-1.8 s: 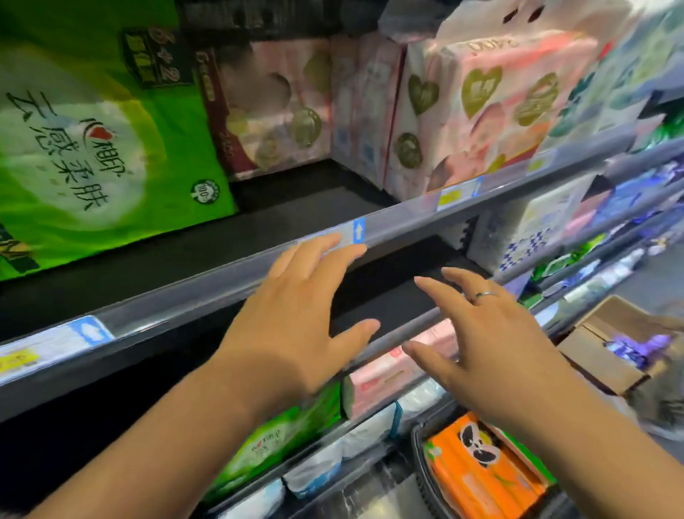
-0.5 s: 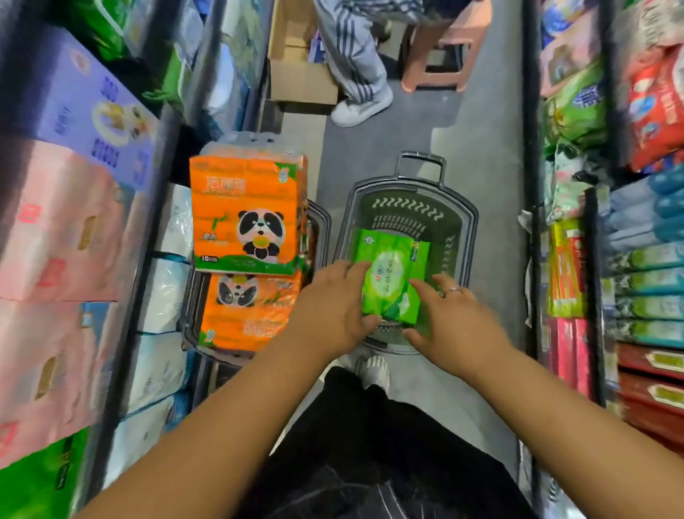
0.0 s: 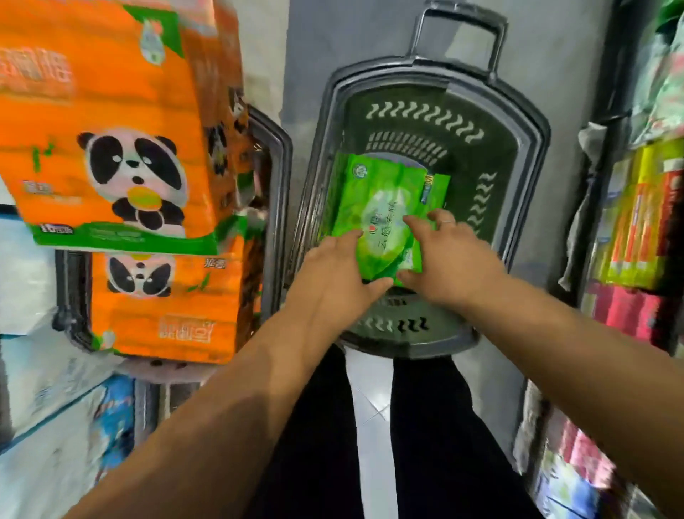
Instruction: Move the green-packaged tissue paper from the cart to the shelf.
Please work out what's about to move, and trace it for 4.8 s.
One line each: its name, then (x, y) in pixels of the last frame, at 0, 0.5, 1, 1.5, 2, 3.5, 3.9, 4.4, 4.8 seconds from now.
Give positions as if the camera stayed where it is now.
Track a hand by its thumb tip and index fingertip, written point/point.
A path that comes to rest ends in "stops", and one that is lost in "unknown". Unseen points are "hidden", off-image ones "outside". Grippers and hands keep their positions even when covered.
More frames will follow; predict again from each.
green tissue pack: (387, 219) (385, 210) (385, 221) (387, 233) (408, 226) outside outside hidden hidden
left hand: (389, 279)/(357, 226) (387, 247)/(366, 264) (390, 235)/(387, 253) (386, 246)/(385, 270) (411, 266)/(396, 290) unknown
right hand: (396, 271)/(407, 209) (401, 208)/(395, 163) (399, 200)/(400, 150) (402, 200)/(407, 149) (436, 181)/(468, 102) unknown

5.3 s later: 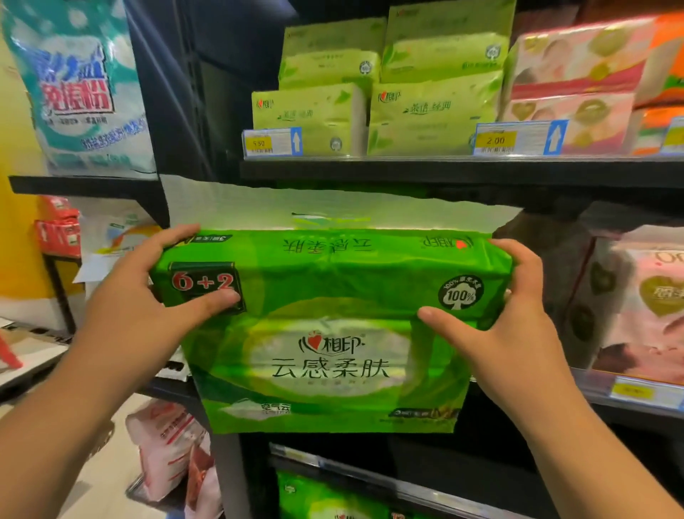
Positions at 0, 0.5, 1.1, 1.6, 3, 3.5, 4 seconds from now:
green tissue pack: (331, 330) (356, 283) (366, 281) (363, 274) (362, 265) stops
left hand: (234, 293)/(202, 216) (242, 260)/(187, 188) (251, 263)/(209, 214) (279, 249)/(224, 198) (308, 294)/(300, 260) (307, 306)/(304, 271) (332, 329)/(338, 285)
right hand: (421, 310)/(493, 236) (406, 275)/(476, 204) (383, 282)/(436, 241) (382, 252)/(441, 215) (363, 294)/(376, 272) (372, 307)/(368, 278) (354, 329)/(375, 304)

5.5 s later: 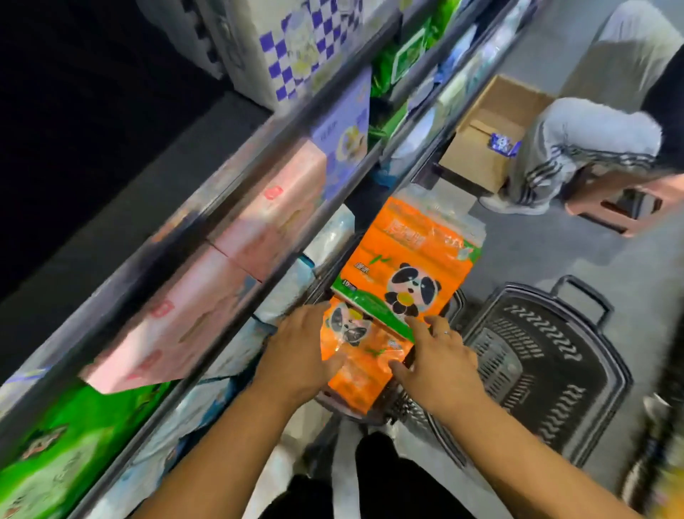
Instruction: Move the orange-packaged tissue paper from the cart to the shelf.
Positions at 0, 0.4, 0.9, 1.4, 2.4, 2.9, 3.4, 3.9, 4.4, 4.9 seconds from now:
orange panda tissue pack: (408, 265) (410, 260) (413, 265) (380, 287) outside hidden hidden hidden hidden outside
left hand: (347, 349)/(329, 297) (361, 293)/(352, 258) (381, 261)/(364, 233) (357, 288)/(320, 265) outside unknown
right hand: (387, 355)/(409, 308) (389, 303)/(430, 274) (409, 287)/(455, 280) (394, 307)/(433, 279) outside/(236, 391) unknown

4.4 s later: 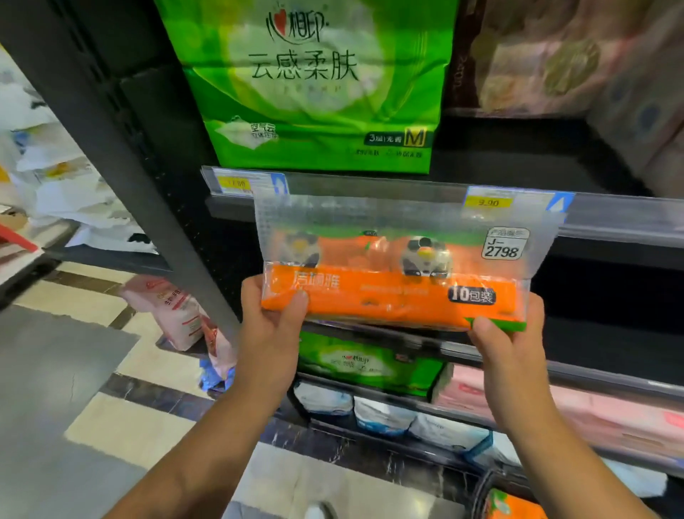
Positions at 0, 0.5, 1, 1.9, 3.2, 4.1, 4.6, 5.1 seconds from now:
orange panda tissue pack: (393, 287) (502, 318) (544, 304) (524, 255) (539, 216) (552, 208) (516, 208) (510, 212)
left hand: (307, 293)/(289, 278) (415, 317)/(394, 300) (469, 289)/(435, 258) (461, 296)/(442, 245) (485, 250)/(459, 216) (495, 240)/(479, 209) (474, 248)/(463, 227) (474, 267)/(469, 229)
right hand: (476, 324)/(491, 290) (557, 355)/(574, 328) (562, 330)/(602, 304) (552, 298)/(576, 290) (518, 277)/(514, 247) (536, 258)/(547, 228) (512, 265)/(511, 236) (505, 273)/(513, 240)

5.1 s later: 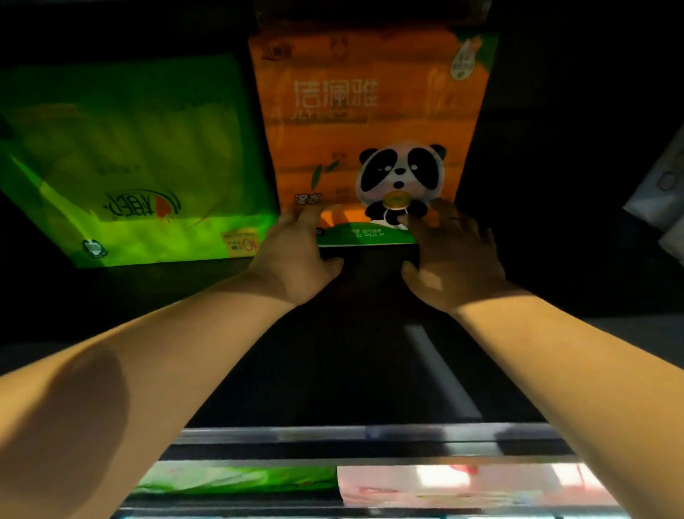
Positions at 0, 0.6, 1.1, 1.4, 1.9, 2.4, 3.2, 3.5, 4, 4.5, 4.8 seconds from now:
orange panda tissue pack: (369, 137) (430, 206) stops
left hand: (345, 261)/(328, 199) outside/(555, 490) unknown
right hand: (399, 264)/(402, 207) outside unknown

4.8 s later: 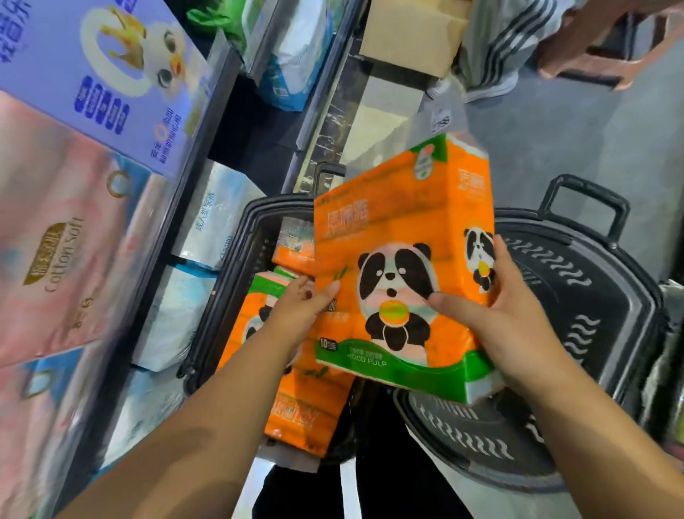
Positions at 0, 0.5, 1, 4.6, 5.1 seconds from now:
orange panda tissue pack: (404, 268) (146, 316) hidden hidden hidden
left hand: (336, 279)/(314, 273) (78, 393)/(118, 339) unknown
right hand: (431, 295)/(467, 228) (386, 331)/(366, 179) unknown

